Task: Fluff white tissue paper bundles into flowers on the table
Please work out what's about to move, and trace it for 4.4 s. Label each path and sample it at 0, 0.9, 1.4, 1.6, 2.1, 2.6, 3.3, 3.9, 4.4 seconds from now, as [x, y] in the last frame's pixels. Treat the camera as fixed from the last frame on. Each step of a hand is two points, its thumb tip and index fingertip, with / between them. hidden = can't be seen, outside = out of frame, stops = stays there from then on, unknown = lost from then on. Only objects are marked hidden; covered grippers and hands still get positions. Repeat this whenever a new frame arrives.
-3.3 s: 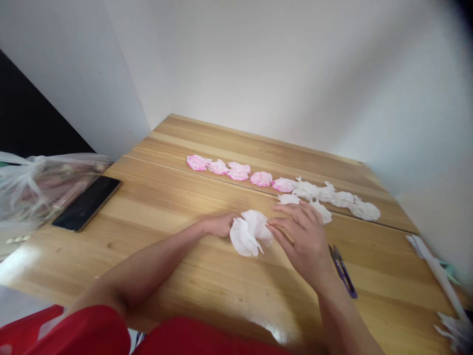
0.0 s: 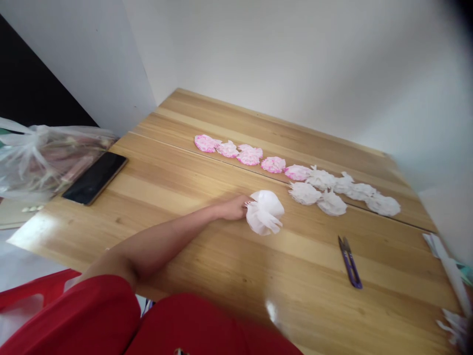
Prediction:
purple thread snips: [350, 262] [350, 262] [351, 260] [352, 259] [350, 256] [347, 248] stops

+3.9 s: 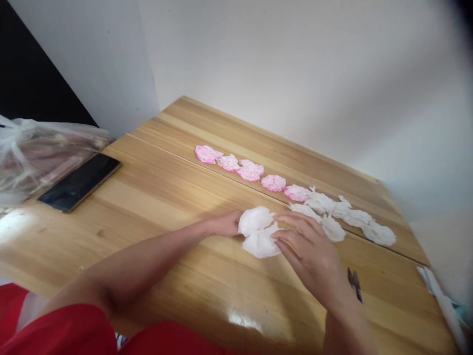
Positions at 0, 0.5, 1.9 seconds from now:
right hand: [278, 238]/[273, 239] [288, 245]/[278, 238] [274, 244]/[268, 247]

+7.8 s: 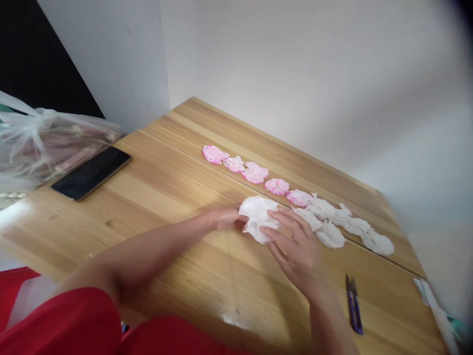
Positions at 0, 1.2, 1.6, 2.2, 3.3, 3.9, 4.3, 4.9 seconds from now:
right hand: [272, 238]/[262, 231] [302, 228]/[298, 222] [280, 220]/[273, 213] [304, 219]/[298, 213] [303, 221]/[299, 209] [295, 229]/[301, 206] [280, 233]/[277, 225] [263, 227]/[263, 221]

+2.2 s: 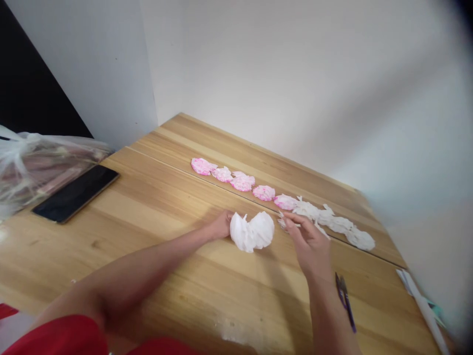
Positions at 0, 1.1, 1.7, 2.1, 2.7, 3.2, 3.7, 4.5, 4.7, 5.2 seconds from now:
white tissue paper flower: hidden [251, 227] [252, 225] [249, 223] [249, 221] [250, 223] [249, 223] [247, 215] stops
right hand: [287, 222]/[283, 217] [287, 224]/[283, 213] [279, 233]/[283, 210] [266, 238]/[262, 230] [251, 234]/[251, 228] [260, 232]/[261, 216] [253, 225]/[252, 218] [281, 221]/[278, 219] [278, 222]/[275, 219] [267, 227]/[262, 222]

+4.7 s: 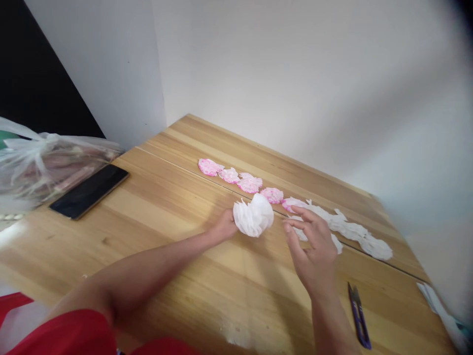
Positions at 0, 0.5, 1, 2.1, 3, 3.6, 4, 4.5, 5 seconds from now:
left hand: [250, 221]/[255, 216] [253, 221]/[257, 214] [251, 221]/[256, 217] [250, 222]/[256, 217] [251, 223]/[256, 218] [251, 222]/[256, 218] [251, 224]/[255, 221] [251, 228]/[256, 227] [251, 227]/[250, 228]
right hand: [288, 227]/[284, 223] [275, 231]/[270, 226] [276, 229]/[274, 229] [271, 230]/[268, 226] [281, 231]/[275, 225] [275, 228]/[271, 226] [286, 231]/[280, 224] [258, 234]/[257, 229] [281, 233]/[279, 231]

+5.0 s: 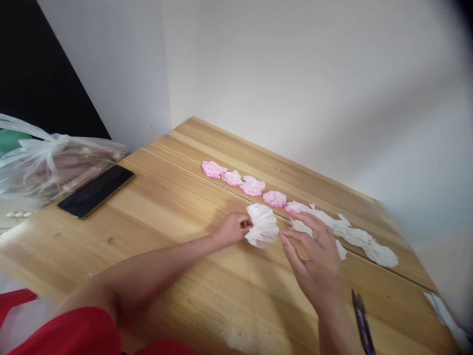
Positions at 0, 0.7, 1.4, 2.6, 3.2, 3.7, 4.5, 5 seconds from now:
white tissue paper flower: [262, 225] [261, 225] [257, 221] [257, 220] [258, 221] [260, 227] [265, 242] [265, 236]
right hand: [285, 237]/[282, 234] [279, 237]/[277, 233] [265, 235]/[264, 230] [267, 233]/[265, 229] [267, 234]/[267, 235] [300, 238]/[297, 235] [270, 242]/[268, 236] [302, 239]/[296, 237]

